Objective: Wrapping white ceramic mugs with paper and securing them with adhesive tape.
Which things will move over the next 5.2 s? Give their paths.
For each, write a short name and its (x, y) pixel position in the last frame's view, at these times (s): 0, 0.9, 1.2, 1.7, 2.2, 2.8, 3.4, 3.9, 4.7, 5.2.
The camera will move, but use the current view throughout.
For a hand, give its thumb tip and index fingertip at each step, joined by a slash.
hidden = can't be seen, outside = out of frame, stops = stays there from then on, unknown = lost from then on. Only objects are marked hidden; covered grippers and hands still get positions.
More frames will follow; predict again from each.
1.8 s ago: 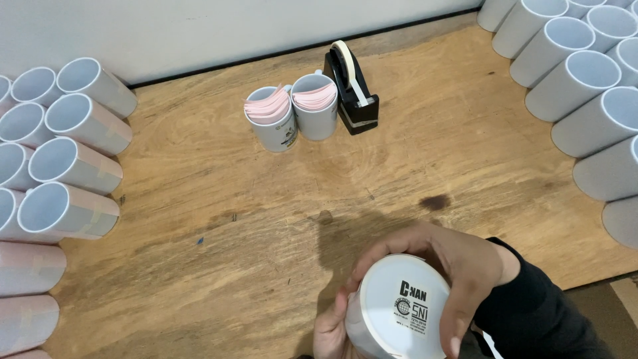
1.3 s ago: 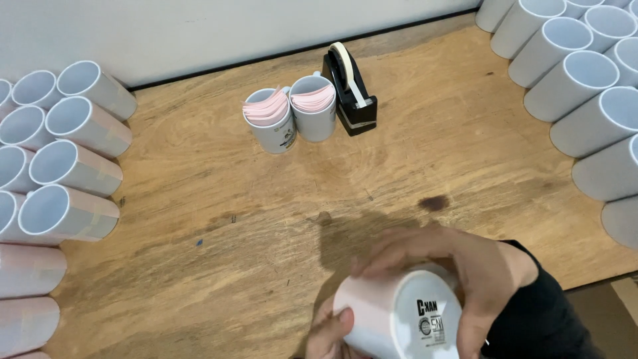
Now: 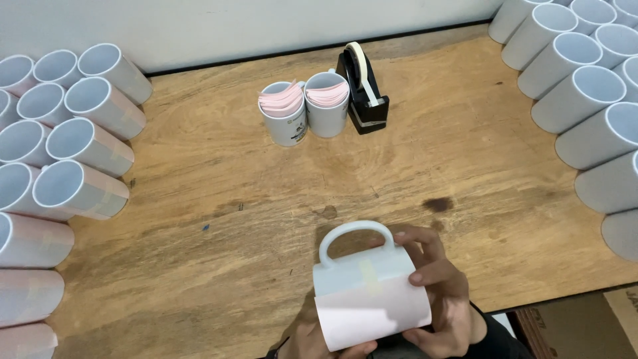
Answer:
white ceramic mug: (371, 295) (368, 298) (360, 285) (348, 269) (350, 279) (346, 282) (327, 265) (321, 256) stops
pink paper sheet: (374, 313) (380, 319) (365, 297) (348, 268) (350, 284) (346, 285) (327, 266) (321, 256) stops
strip of adhesive tape: hidden hidden hidden hidden hidden hidden hidden (368, 99) (374, 104) (373, 116)
left hand: (371, 344)/(351, 274) (374, 341)/(364, 304) (363, 326)/(358, 305) (345, 295)/(336, 273) (353, 316)/(340, 291) (343, 315)/(334, 291) (326, 293)/(319, 270) (319, 280)/(308, 256) (317, 281)/(304, 264) (315, 284)/(306, 271)
right hand: (410, 330)/(415, 286) outside/(368, 271) outside/(381, 301) (416, 264)/(376, 220) (398, 296)/(386, 238) (396, 309)/(384, 261) (407, 139)/(402, 125) (371, 91)/(369, 96) (376, 102)/(376, 103) (375, 111)/(379, 119)

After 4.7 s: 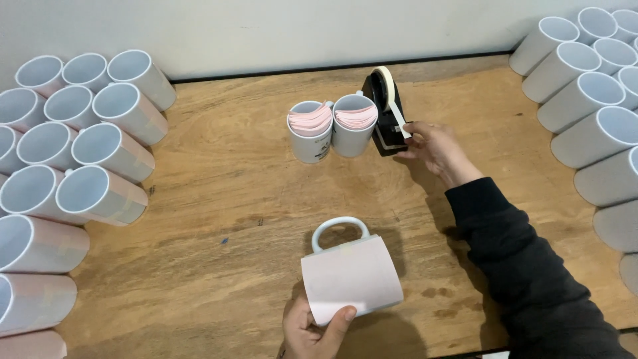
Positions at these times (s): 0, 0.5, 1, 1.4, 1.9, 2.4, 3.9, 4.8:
white ceramic mug: (352, 279) (350, 281) (358, 293) (364, 286) (372, 301) (370, 304) (409, 348) (377, 326)
pink paper sheet: (352, 279) (350, 282) (358, 293) (366, 290) (375, 306) (374, 310) outside (375, 326)
strip of adhesive tape: (403, 128) (401, 139) (409, 156) (427, 332) (406, 340) (405, 342) hidden hidden
left hand: (349, 308)/(335, 288) (348, 311)/(338, 296) (361, 325)/(347, 307) (377, 326)/(354, 308) (388, 342)/(364, 324) (391, 345)/(370, 323) outside/(393, 357) (355, 356)/(349, 326)
right hand: (405, 127)/(405, 127) (403, 134)/(407, 143) (409, 150)/(411, 160) (430, 318)/(427, 326) (410, 337)/(407, 335) (409, 337)/(406, 333) outside/(462, 309) outside/(427, 328)

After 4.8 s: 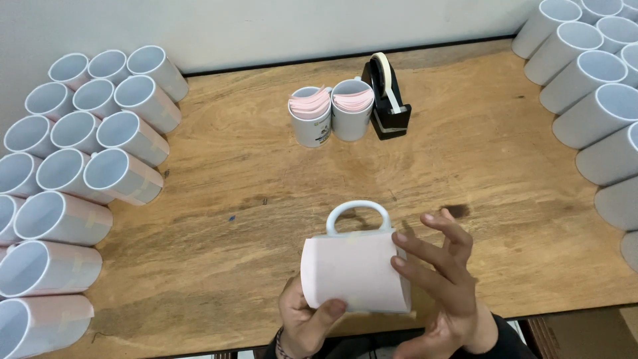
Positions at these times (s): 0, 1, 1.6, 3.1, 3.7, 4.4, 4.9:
white ceramic mug: (356, 271) (388, 271) (389, 268) (391, 283) (361, 270) (336, 234) (301, 210)
pink paper sheet: (354, 271) hidden hidden (394, 307) (359, 273) (315, 202) hidden
strip of adhesive tape: hidden (370, 314) (371, 312) hidden hidden (325, 211) hidden
left hand: (338, 301)/(335, 278) (339, 257)/(377, 240) (341, 253)/(380, 238) (370, 315)/(360, 311) (352, 311)/(350, 284) (303, 240)/(321, 206) (254, 209)/(287, 187)
right hand: outside/(394, 263) (386, 328)/(443, 239) (383, 321)/(451, 231) (402, 303)/(412, 232) (403, 232)/(389, 243) (375, 248)/(360, 248) (351, 136)/(355, 136)

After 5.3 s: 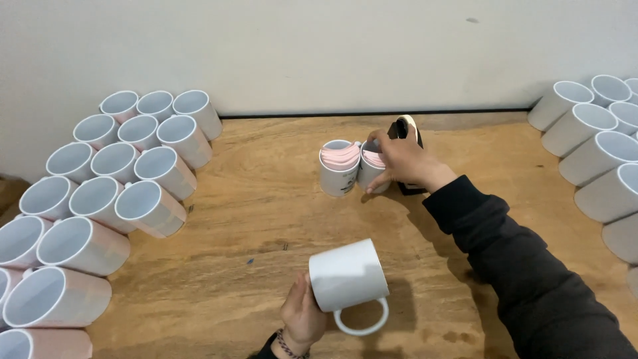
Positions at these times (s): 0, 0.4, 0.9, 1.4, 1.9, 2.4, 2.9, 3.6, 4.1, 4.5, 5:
left hand: (297, 271)/(337, 258) (301, 272)/(340, 257) (304, 274)/(340, 256) (308, 276)/(341, 258) (311, 279)/(343, 260) (312, 280)/(342, 260) stops
right hand: (368, 197)/(372, 145) (369, 199)/(375, 146) (377, 155)/(376, 146) (385, 148)/(381, 148) (384, 148)/(380, 150) (384, 147)/(381, 150) (383, 148)/(381, 150) (386, 149)/(377, 146) (387, 144)/(377, 151) (384, 144)/(375, 135) (382, 142)/(391, 143)

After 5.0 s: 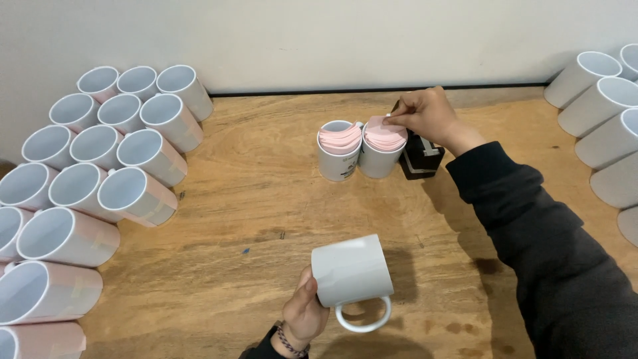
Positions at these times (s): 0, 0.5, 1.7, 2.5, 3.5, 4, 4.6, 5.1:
white ceramic mug: (352, 271) (351, 271) (352, 272) (352, 272) (352, 272) (350, 271) (370, 293) (377, 299)
pink paper sheet: (382, 125) (383, 127) (384, 132) (384, 133) (382, 129) (387, 118) (361, 282) (376, 294)
left hand: (313, 278)/(340, 252) (313, 276)/(337, 251) (314, 280)/(338, 252) (315, 278)/(341, 252) (314, 279)/(340, 252) (307, 275)/(337, 252) (362, 292)/(368, 279) (373, 313)/(378, 277)
right hand: (386, 123)/(396, 124) (386, 119)/(390, 130) (390, 125)/(389, 133) (385, 130)/(387, 134) (383, 119)/(388, 135) (400, 115)/(396, 112) (362, 271)/(333, 234) (407, 328)/(397, 278)

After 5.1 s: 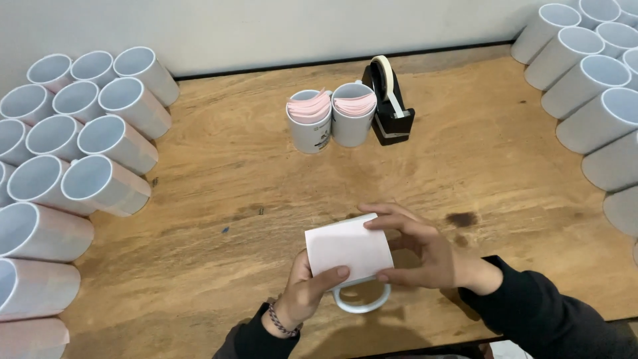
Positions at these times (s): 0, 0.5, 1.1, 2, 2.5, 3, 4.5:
pink paper sheet: (348, 249) (358, 256) (361, 257) stops
left hand: (346, 268)/(352, 236) (355, 273)/(362, 249) (358, 273)/(365, 246) (356, 271)/(364, 247) stops
right hand: (377, 277)/(365, 229) (388, 275)/(378, 231) (393, 278)/(380, 234) (392, 281)/(380, 232) stops

